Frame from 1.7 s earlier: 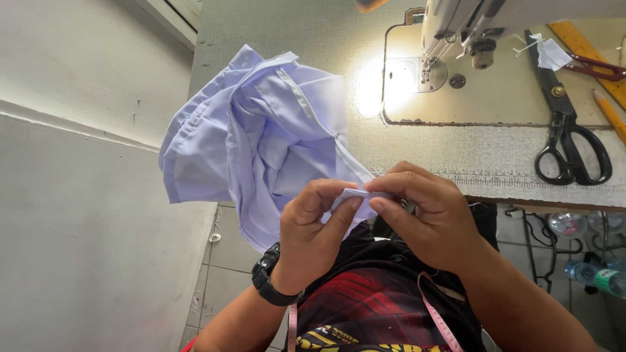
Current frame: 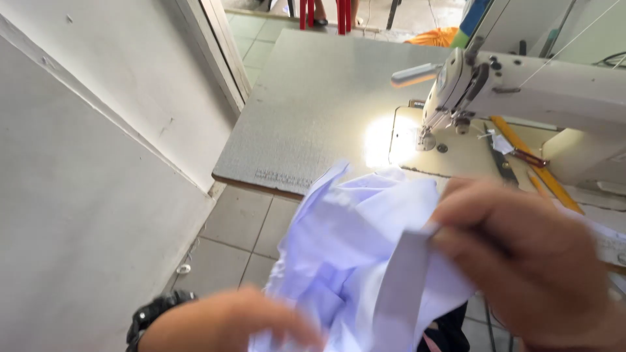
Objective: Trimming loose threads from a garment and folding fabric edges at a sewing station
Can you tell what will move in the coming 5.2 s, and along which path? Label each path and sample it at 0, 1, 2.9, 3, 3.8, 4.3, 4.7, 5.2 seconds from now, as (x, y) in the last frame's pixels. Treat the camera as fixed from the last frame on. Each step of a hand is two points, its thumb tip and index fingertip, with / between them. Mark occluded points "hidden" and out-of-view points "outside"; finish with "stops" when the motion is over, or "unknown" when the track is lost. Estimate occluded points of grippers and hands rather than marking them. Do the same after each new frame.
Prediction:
light lavender garment: (357, 254) (353, 259) (387, 202) (389, 202) (388, 200) (388, 197) (390, 198) (391, 202)
red-handled thread snips: (528, 158) (528, 158) hidden (458, 172) (422, 144) (422, 144) (423, 147) (433, 165)
left hand: (300, 349)/(324, 308) (388, 220)/(381, 225) (390, 170)/(390, 177) (391, 171)/(391, 177) (394, 171)/(396, 177) (398, 171)/(396, 178) (401, 173)/(401, 183) (402, 177)/(405, 185)
right hand: (443, 211)/(438, 226) (400, 224)/(396, 227) (508, 173)/(501, 173) (457, 209)/(456, 183) (421, 170)/(414, 169) (419, 171)/(413, 169) (418, 174)/(412, 171) (418, 196)/(422, 176)

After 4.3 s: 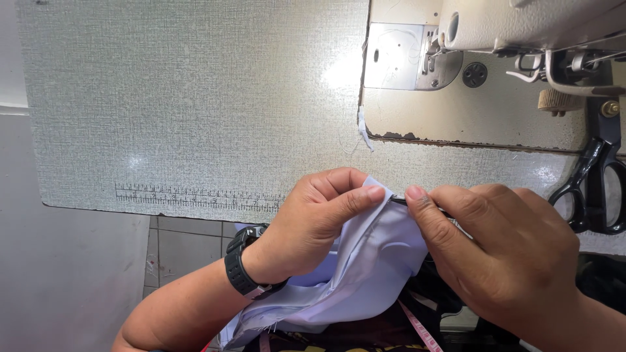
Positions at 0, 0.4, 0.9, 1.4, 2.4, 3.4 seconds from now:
light lavender garment: (357, 269) (360, 271) (363, 274) (369, 278) (369, 292) (367, 301)
red-handled thread snips: (440, 210) (442, 214) (463, 217) (462, 220) (482, 234) (536, 263)
left hand: (379, 192)/(375, 207) (385, 197)/(384, 217) (386, 207)/(393, 211) (389, 213)/(396, 224) (397, 210)/(381, 235) (413, 216)/(408, 217)
right hand: (425, 209)/(412, 196) (421, 212)/(409, 200) (418, 226)/(429, 182) (401, 213)/(404, 215) (410, 208)/(407, 218) (444, 217)/(424, 215)

